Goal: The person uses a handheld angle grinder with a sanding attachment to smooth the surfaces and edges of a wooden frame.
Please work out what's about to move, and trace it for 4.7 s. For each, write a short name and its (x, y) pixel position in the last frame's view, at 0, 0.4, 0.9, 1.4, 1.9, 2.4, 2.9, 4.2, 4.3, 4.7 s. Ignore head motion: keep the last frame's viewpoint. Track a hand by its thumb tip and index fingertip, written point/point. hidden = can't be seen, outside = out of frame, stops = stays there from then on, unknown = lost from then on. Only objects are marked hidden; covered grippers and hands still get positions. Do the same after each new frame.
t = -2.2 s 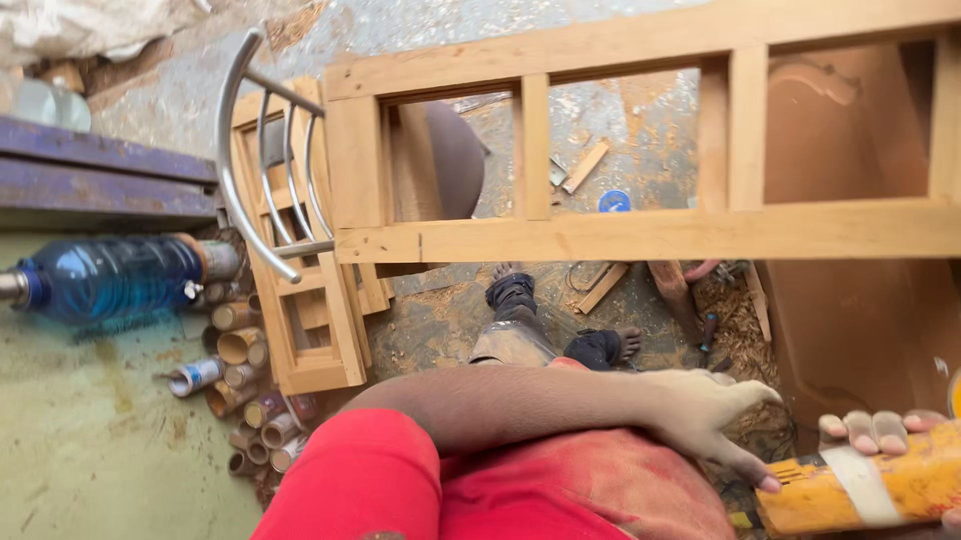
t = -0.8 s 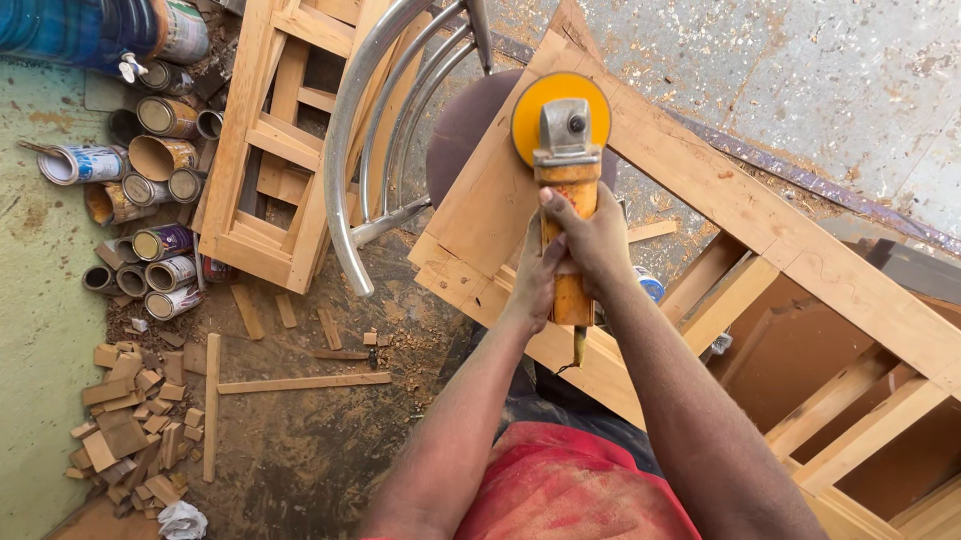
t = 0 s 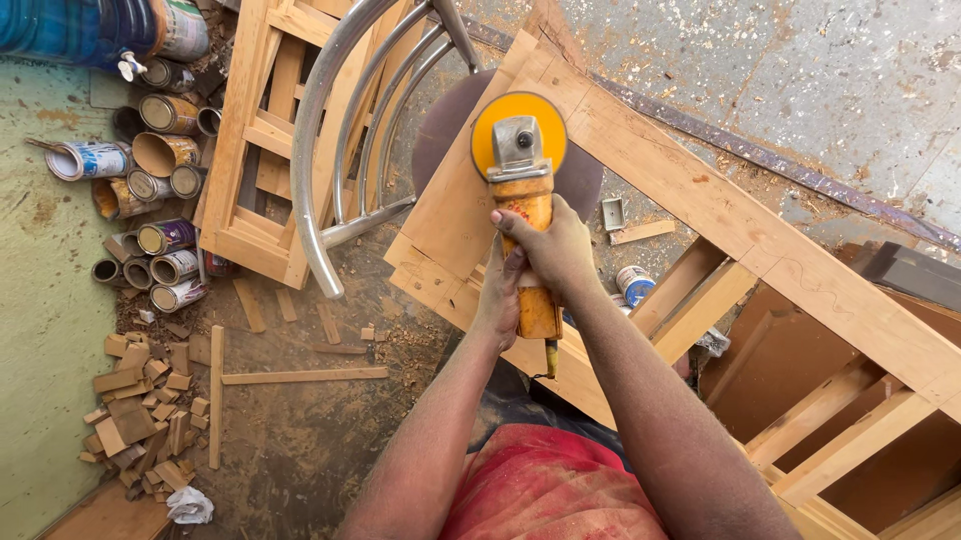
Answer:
orange angle grinder with yellow sanding disc: (526, 210) (535, 193) (508, 254) (544, 199) (465, 346) (451, 391) (434, 348) (477, 387) (453, 366) (448, 368)
left hand: (514, 241)/(525, 220) (523, 228)/(529, 208) (498, 289)/(512, 267) (534, 231)/(539, 201) (450, 390)/(472, 344) (425, 444)/(458, 386) (405, 404)/(441, 352) (454, 440)/(489, 390) (429, 420)/(462, 363) (425, 420)/(459, 367)
right hand: (497, 214)/(529, 211) (505, 199)/(540, 196) (479, 265)/(519, 255) (515, 201)/(538, 195) (440, 361)/(475, 337) (424, 406)/(458, 381) (411, 363)/(448, 346) (453, 397)/(488, 375) (428, 372)/(469, 350) (418, 381)/(462, 362)

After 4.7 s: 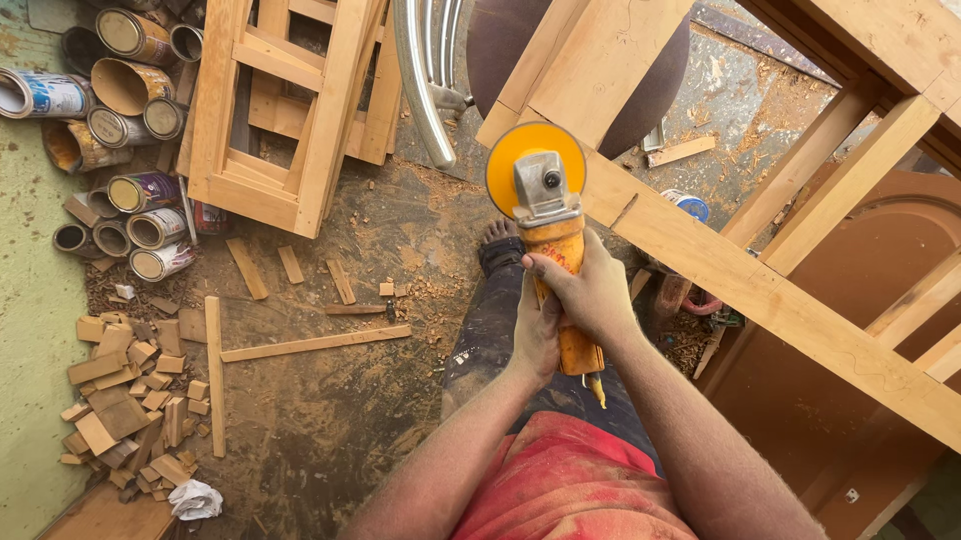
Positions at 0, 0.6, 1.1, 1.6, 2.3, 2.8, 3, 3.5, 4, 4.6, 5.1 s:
orange angle grinder with yellow sanding disc: (556, 246) (632, 311) (712, 365) (658, 301) (761, 209) (801, 125) (767, 148) (744, 179) (714, 197) (680, 301) (574, 238)
left hand: (549, 292)/(553, 254) (625, 349)/(621, 317) (700, 396)/(686, 352) (659, 345)/(641, 308) (756, 239)/(731, 220) (791, 158)/(765, 168) (769, 174)/(741, 168) (750, 188)/(742, 185) (723, 210)/(712, 201) (679, 333)/(663, 308) (569, 281)/(569, 250)
right hand: (528, 259)/(564, 244) (614, 314)/(637, 301) (705, 359)/(708, 349) (644, 303)/(661, 296) (755, 202)/(751, 206) (798, 116)/(795, 127) (760, 139)/(754, 154) (744, 159)/(726, 174) (705, 182)/(703, 187) (670, 298)/(676, 291) (550, 238)/(574, 233)

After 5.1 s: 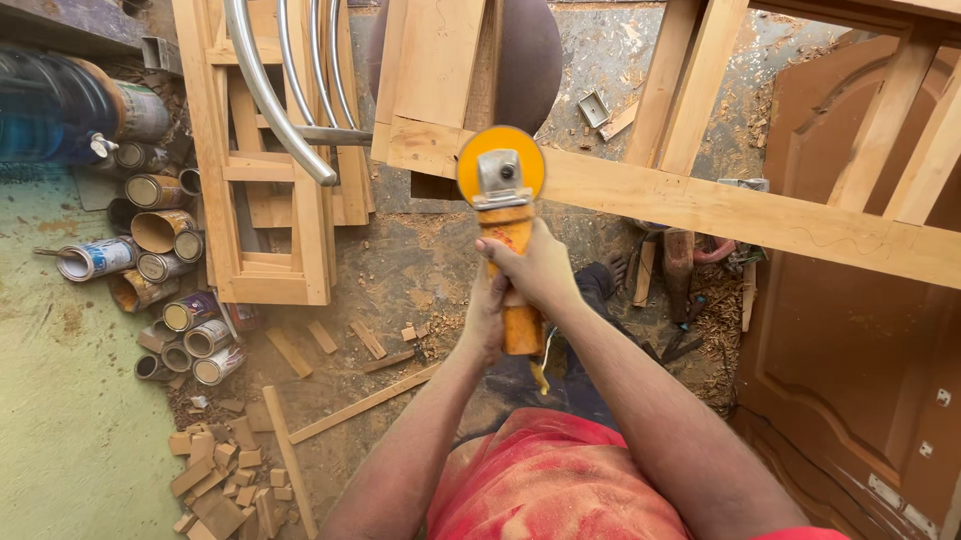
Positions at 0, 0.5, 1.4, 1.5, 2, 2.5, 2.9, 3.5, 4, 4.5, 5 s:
orange angle grinder with yellow sanding disc: (506, 235) (538, 263) (830, 292) (827, 267) (923, 113) (951, 49) (929, 90) (913, 137) (846, 245) (804, 301) (854, 175)
left hand: (500, 271)/(516, 247) (529, 286)/(536, 269) (825, 313)/(805, 289) (824, 290)/(802, 267) (917, 131)/(878, 135) (950, 66)/(905, 82) (932, 106)/(879, 118) (919, 151)/(870, 149) (850, 268)/(812, 258) (793, 321)/(777, 304) (831, 183)/(812, 178)
right hand: (482, 243)/(516, 232) (518, 263)/(546, 256) (833, 279)/(811, 283) (831, 254)/(814, 260) (935, 94)/(930, 99) (955, 31)/(930, 56) (936, 72)/(917, 90) (926, 111)/(900, 128) (859, 227)/(839, 243) (809, 281)/(803, 286) (874, 145)/(848, 164)

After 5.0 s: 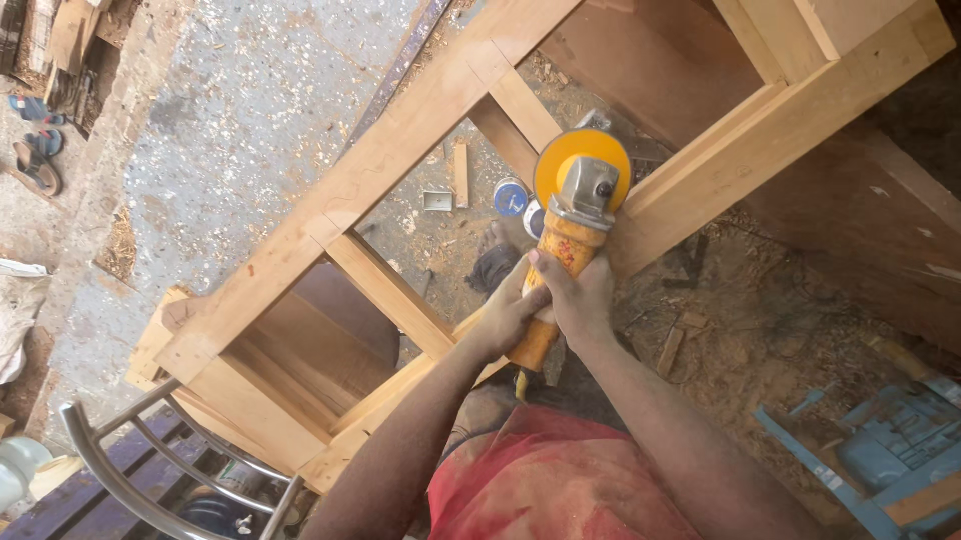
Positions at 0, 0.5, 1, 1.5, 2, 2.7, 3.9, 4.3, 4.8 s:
orange angle grinder with yellow sanding disc: (565, 249) (466, 105) outside outside (503, 59) outside outside (741, 34) (804, 125)
left hand: (551, 285)/(554, 257) (458, 142)/(478, 144) (574, 5)/(598, 41) outside/(590, 17) (499, 102)/(526, 112) (579, 18)/(598, 32) outside (735, 70)/(728, 62) (797, 156)/(776, 143)
right hand: (536, 255)/(555, 241) (432, 117)/(481, 109) outside outside (482, 67)/(530, 61) outside/(585, 3) outside (726, 30)/(727, 31) (797, 114)/(800, 107)

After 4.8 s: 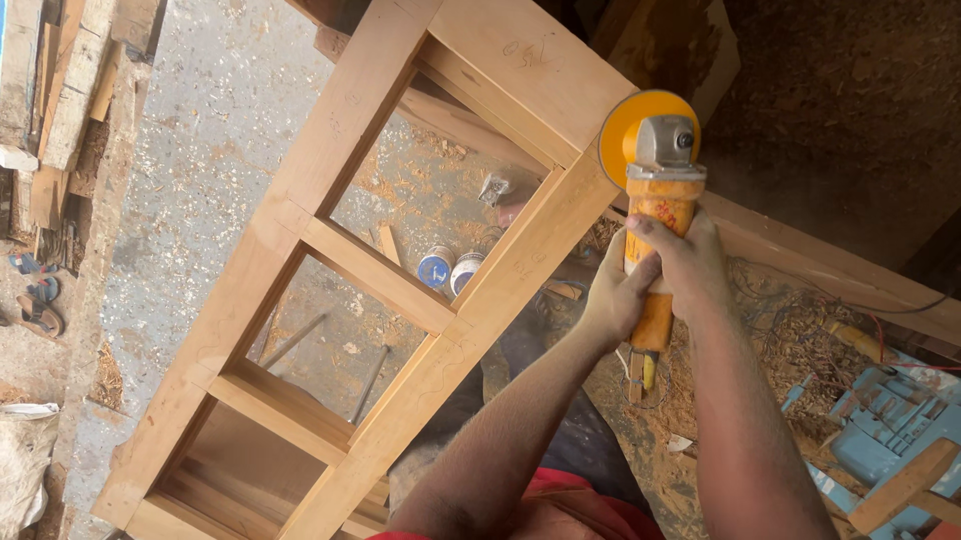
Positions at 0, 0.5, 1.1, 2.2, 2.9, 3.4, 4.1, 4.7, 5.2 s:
orange angle grinder with yellow sanding disc: (658, 219) (623, 269) (668, 201) outside outside outside outside outside outside
left hand: (658, 253)/(647, 229) (623, 305)/(619, 278) (669, 235)/(655, 211) outside outside outside/(278, 529) outside outside outside
right hand: (637, 222)/(651, 201) (596, 278)/(618, 258) (641, 206)/(651, 186) outside outside outside/(256, 526) outside outside outside

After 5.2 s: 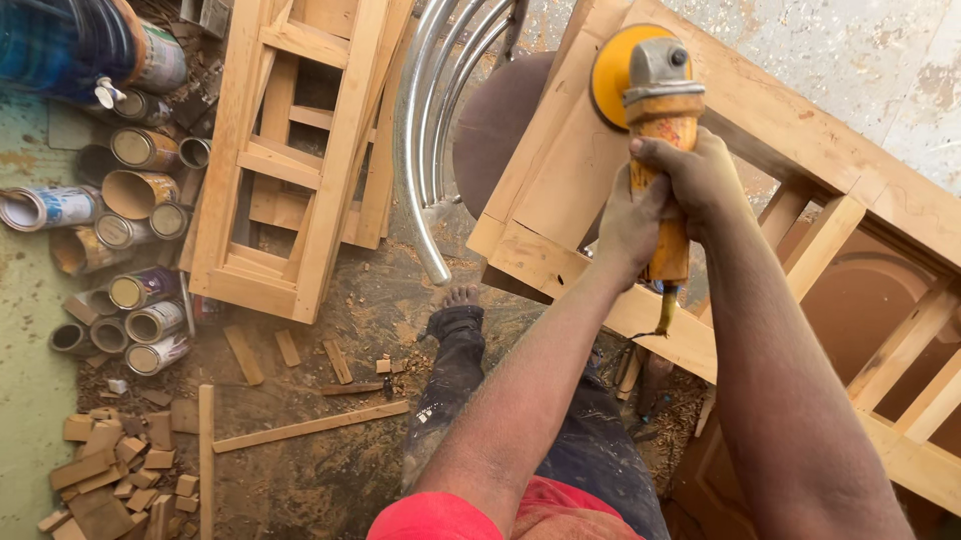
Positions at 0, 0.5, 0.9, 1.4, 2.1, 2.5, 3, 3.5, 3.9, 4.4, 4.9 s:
orange angle grinder with yellow sanding disc: (661, 144) (697, 112) (741, 108) (735, 121) (940, 247) outside (950, 260) (713, 93) (594, 40) (837, 212) outside
left hand: (665, 166)/(657, 159) (705, 140)/(692, 133) (750, 136)/(729, 121) (742, 146)/(718, 136) (947, 269)/(910, 259) outside (934, 278)/(897, 266) (711, 109)/(687, 114) (577, 53)/(572, 92) (847, 224)/(801, 210) outside/(939, 329)
right hand: (638, 146)/(645, 140) (679, 111)/(683, 112) (720, 103)/(723, 99) (713, 120)/(716, 120) (932, 239)/(931, 234) outside (960, 248)/(952, 245) (700, 82)/(705, 107) (581, 23)/(611, 54) (845, 194)/(822, 216) outside/(957, 322)

